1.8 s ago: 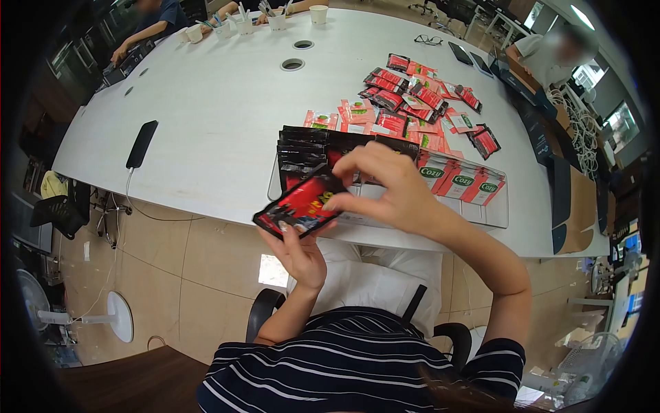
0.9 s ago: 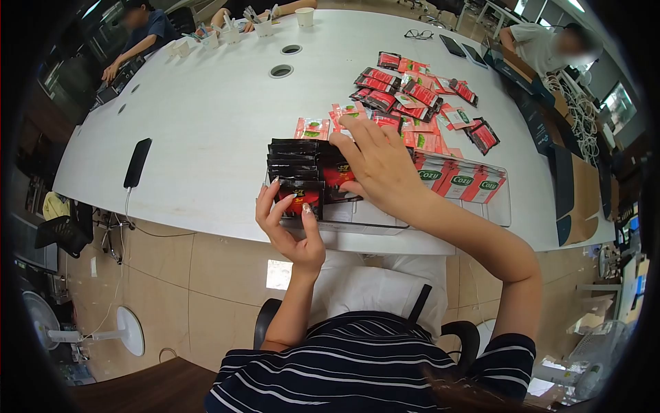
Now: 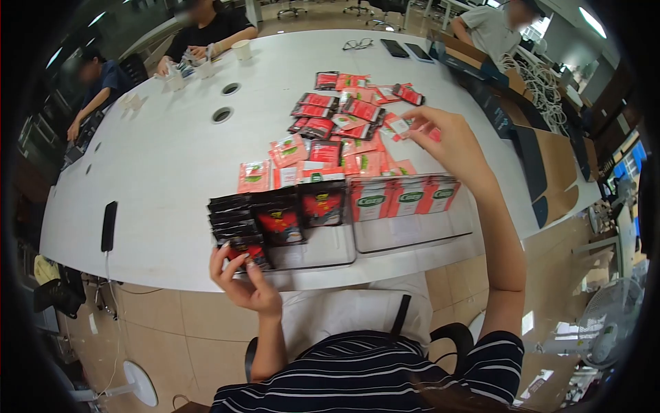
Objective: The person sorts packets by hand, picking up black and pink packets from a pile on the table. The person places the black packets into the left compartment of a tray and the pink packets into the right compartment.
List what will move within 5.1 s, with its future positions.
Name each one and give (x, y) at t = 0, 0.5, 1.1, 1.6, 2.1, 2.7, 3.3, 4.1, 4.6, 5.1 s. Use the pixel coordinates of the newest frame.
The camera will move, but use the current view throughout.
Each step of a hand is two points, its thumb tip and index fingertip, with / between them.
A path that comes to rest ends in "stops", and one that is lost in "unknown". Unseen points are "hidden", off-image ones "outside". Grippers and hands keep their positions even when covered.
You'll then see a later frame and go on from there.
pink Cozy tea packet: (402, 168) (405, 168) (419, 141) (405, 125) (403, 113) (358, 134) (344, 111) (336, 113) (340, 101) (420, 208)
left hand: (249, 263)/(241, 255) (247, 263)/(243, 254) (248, 262)/(245, 252) (249, 261)/(247, 252) (249, 262)/(247, 253) (249, 264)/(248, 255) (249, 264)/(251, 256) (252, 262)/(253, 255) (251, 265)/(253, 257) (329, 285)/(290, 235)
right hand: (410, 139)/(408, 125) (414, 179)/(410, 163) (423, 151)/(422, 138) (414, 129)/(411, 117) (412, 122)/(405, 116) (371, 141)/(354, 130) (352, 123)/(342, 113) (346, 129)/(347, 120) (349, 112)/(347, 104) (393, 216)/(369, 185)

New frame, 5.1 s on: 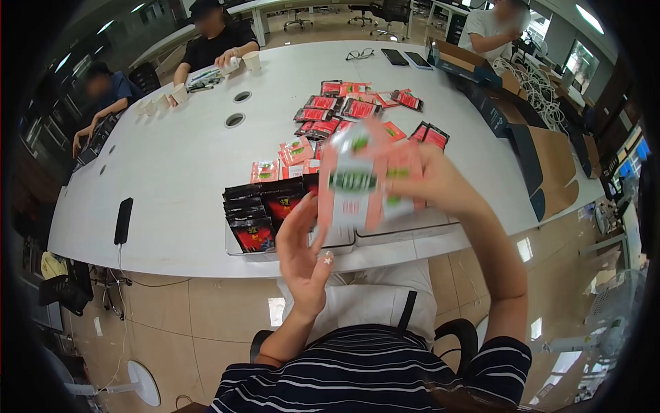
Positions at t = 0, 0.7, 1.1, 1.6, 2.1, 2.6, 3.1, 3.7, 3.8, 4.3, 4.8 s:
pink Cozy tea packet: (351, 188) (418, 215) (429, 194) (375, 204) (367, 195) stops
pink Cozy tea packet: hidden (341, 255) (322, 266) (324, 267) (328, 267) (337, 262) (409, 193) (409, 196) (408, 195) (429, 202) (450, 180)
pink Cozy tea packet: (400, 176) (365, 234) (330, 259) (329, 259) (330, 259) (334, 256) stops
left hand: (329, 252)/(295, 209) (341, 258)/(343, 243) (334, 258)/(332, 241) (330, 261)/(330, 246) (336, 260)/(328, 246) (342, 259)/(323, 247) stops
right hand: (382, 190)/(362, 166) (428, 227)/(413, 197) (435, 219)/(431, 182) (379, 212)/(377, 201) (372, 203)/(366, 171) (354, 230)/(352, 211) (427, 189)/(423, 180) (416, 197)/(424, 184) (415, 196)/(422, 183) (428, 203)/(426, 198) (457, 182)/(458, 177)

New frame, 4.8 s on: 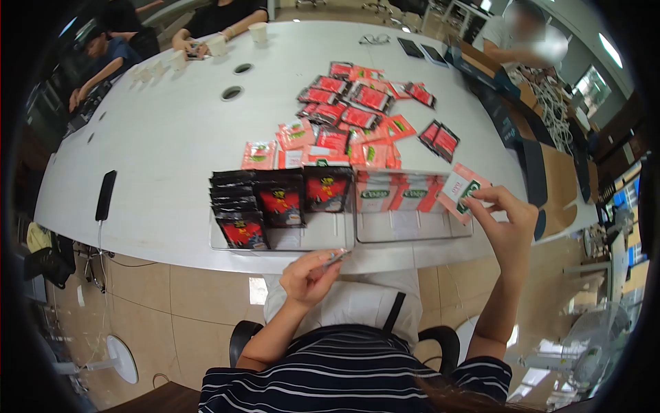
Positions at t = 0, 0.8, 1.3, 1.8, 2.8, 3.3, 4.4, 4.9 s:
pink Cozy tea packet: (463, 192) (412, 196) (418, 198) (413, 195) stops
pink Cozy tea packet: (332, 259) (327, 265) (336, 254) (387, 235) (442, 197) stops
left hand: (337, 260)/(323, 252) (339, 267)/(319, 257) (337, 260)/(326, 250) (342, 258)/(339, 246) (345, 258)/(342, 247) (341, 257)/(342, 247) (233, 139)/(203, 137) (230, 136)/(197, 132)
right hand: (475, 200)/(478, 195) (413, 210)/(408, 154) (411, 207)/(416, 151) (402, 240)/(403, 226) (442, 212)/(441, 164) (445, 212)/(445, 163) (484, 225)/(489, 187) (479, 247)/(500, 214)

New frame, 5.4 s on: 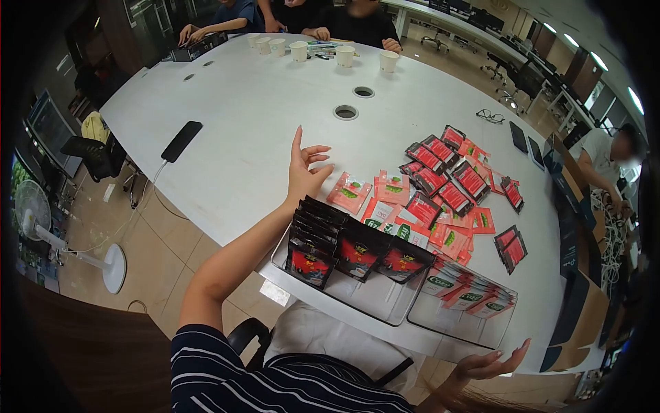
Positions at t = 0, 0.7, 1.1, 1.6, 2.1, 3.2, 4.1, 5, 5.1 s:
black and red coffee packet: (514, 252) (514, 252) (514, 252) (514, 252) (514, 252) (514, 252) (514, 232) (512, 192) (513, 194)
black and red coffee packet: (504, 241) (504, 241) (504, 241) (504, 241) (504, 241) (504, 241) (513, 230) (511, 190) (511, 193)
left hand: (328, 163)/(298, 128) (332, 158)/(304, 127) (319, 149)/(303, 128) (320, 149)/(307, 133) (313, 148)/(304, 137) (319, 150)/(310, 138) (327, 156)/(326, 148) (327, 153)/(325, 146) (324, 150)/(323, 144)
right hand: (503, 355)/(525, 348) (500, 357)/(495, 350) (507, 343)/(519, 331) (490, 338)/(526, 312) (498, 341)/(520, 320) (545, 294)/(547, 290) (517, 241)/(517, 235) (514, 206)/(516, 186) (517, 206)/(521, 187)

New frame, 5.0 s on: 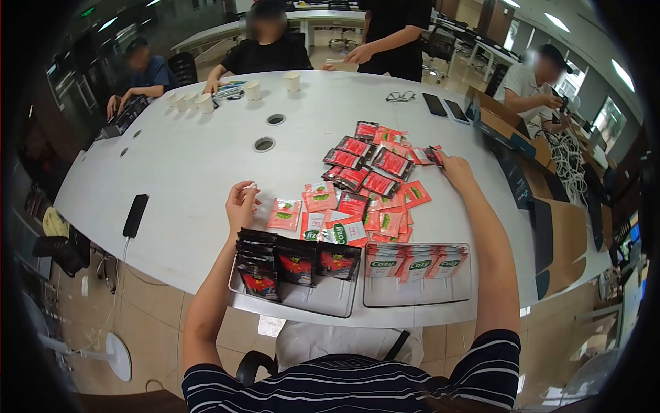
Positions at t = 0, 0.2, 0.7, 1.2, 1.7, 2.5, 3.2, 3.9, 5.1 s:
black and red coffee packet: (438, 157) (438, 159) (447, 244) (384, 315) (380, 297) (366, 295) (307, 283) (284, 286) (291, 266)
black and red coffee packet: (436, 156) (436, 158) (453, 244) (360, 318) (351, 331) (221, 303) (225, 282) (236, 302) (293, 287)
black and red coffee packet: (433, 155) (433, 157) (454, 237) (345, 310) (328, 306) (183, 277) (189, 257) (187, 278) (251, 281)
left hand: (254, 188)/(251, 182) (251, 186)/(249, 181) (284, 308)/(275, 278) (344, 316)/(351, 305) (327, 311)/(337, 307) (184, 291)/(192, 276) (192, 267)/(196, 259) (194, 289)/(195, 281) (246, 292)/(242, 281)
right hand: (444, 168)/(440, 150) (446, 168)/(443, 149) (446, 260)/(456, 234) (377, 312)/(380, 296) (379, 292)/(380, 290) (363, 304)/(381, 273) (309, 290)/(307, 268) (281, 299)/(284, 275) (303, 294)/(303, 278)

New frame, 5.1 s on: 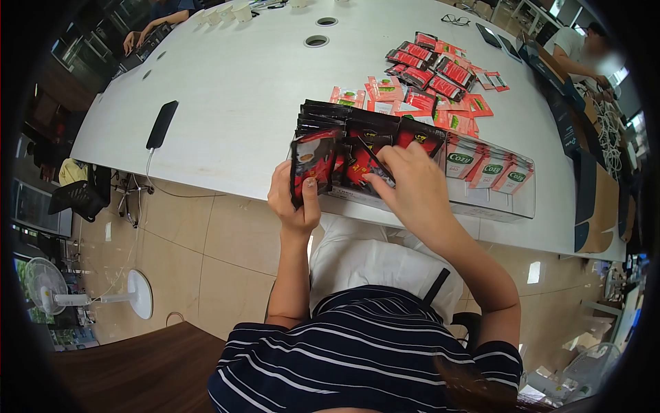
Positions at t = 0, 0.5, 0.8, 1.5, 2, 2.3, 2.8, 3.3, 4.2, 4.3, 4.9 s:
black and red coffee packet: (313, 164) (307, 169) (307, 170) (307, 171) (323, 168) (355, 190) (367, 166) (362, 154) (368, 153) (370, 154) (387, 164)
left hand: (307, 175)/(302, 163) (302, 178)/(296, 165) (303, 180)/(294, 165) (302, 180)/(293, 163) (317, 173)/(308, 165) (348, 192)/(340, 178) (338, 167)/(308, 103) (352, 174)/(316, 94) (350, 160)/(370, 111) (350, 161)/(371, 111) (380, 175)/(394, 132)
right hand: (379, 179)/(384, 156) (370, 164)/(374, 136) (392, 153)/(405, 148) (369, 163)/(373, 135) (366, 156)/(367, 120) (390, 191)/(373, 167) (385, 181)/(381, 126) (371, 162)/(386, 141) (336, 222)/(360, 181) (346, 223)/(362, 186) (542, 206)/(551, 191)

